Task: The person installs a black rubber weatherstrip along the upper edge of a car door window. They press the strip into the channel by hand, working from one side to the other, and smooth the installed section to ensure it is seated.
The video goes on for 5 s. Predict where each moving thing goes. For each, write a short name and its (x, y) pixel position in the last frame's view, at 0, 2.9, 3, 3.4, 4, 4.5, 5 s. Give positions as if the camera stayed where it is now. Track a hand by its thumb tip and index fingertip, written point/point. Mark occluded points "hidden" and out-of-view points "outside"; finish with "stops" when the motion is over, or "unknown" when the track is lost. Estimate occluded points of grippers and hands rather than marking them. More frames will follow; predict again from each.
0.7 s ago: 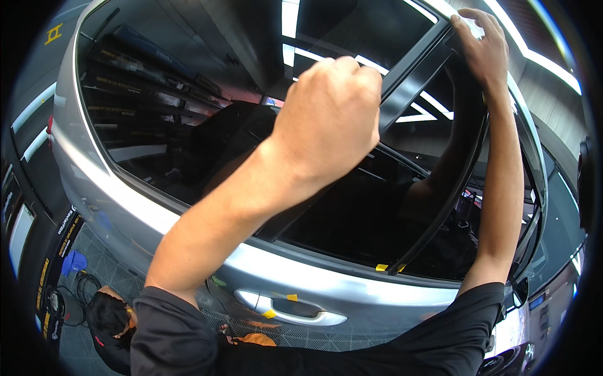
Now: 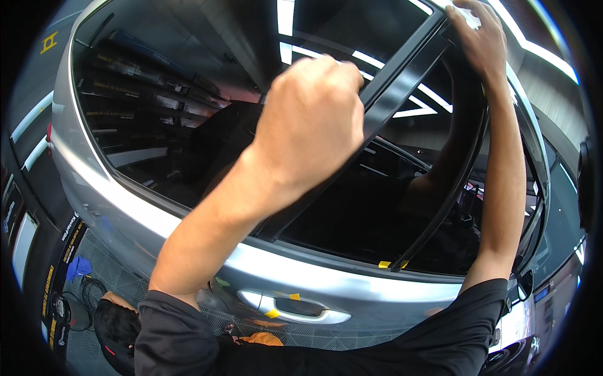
small metal blade: hidden hidden hidden hidden (343, 93) (335, 90) (336, 83)
left hand: (348, 89)/(353, 84) (364, 77)/(365, 78) (348, 80)/(352, 80) (340, 99)/(343, 91) (331, 109)/(335, 102) (327, 106)/(333, 99) (326, 94)/(329, 88)

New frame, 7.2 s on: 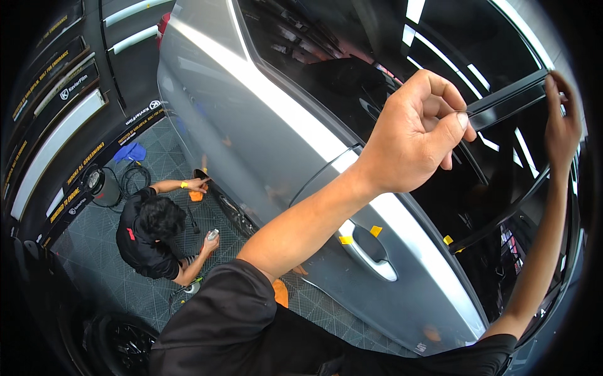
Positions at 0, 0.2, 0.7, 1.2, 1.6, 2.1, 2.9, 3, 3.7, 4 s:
small metal blade: (466, 114) (491, 129) (475, 173) (475, 144) (492, 85) hidden hidden hidden hidden hidden
left hand: (463, 120)/(459, 106) (477, 143)/(477, 129) (463, 166)/(480, 170) (475, 150)/(471, 134) (485, 91)/(484, 78) (472, 87)/(471, 85) (468, 100)/(468, 101) (469, 97)/(468, 98) (473, 84)/(473, 84) (475, 86)/(476, 85)
right hand: (546, 96)/(544, 75) (529, 126)/(502, 113) (488, 141)/(481, 150) (478, 139)/(480, 145) (546, 77)/(551, 72) unknown

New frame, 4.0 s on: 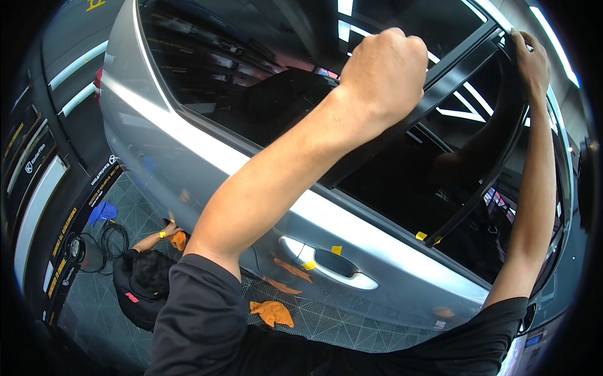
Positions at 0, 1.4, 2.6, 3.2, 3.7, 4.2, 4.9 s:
left hand: (407, 66)/(408, 65) (416, 60)/(416, 60) (420, 65)/(419, 65) (411, 70)/(413, 72) (419, 70)/(415, 76) (423, 64)/(414, 68) (421, 72)/(410, 75)
right hand: (514, 30)/(522, 30) (514, 29)/(522, 30) (514, 31)/(521, 30) (512, 32)/(519, 37) (513, 34)/(517, 39) (520, 41)/(523, 42) (517, 37)/(520, 40)

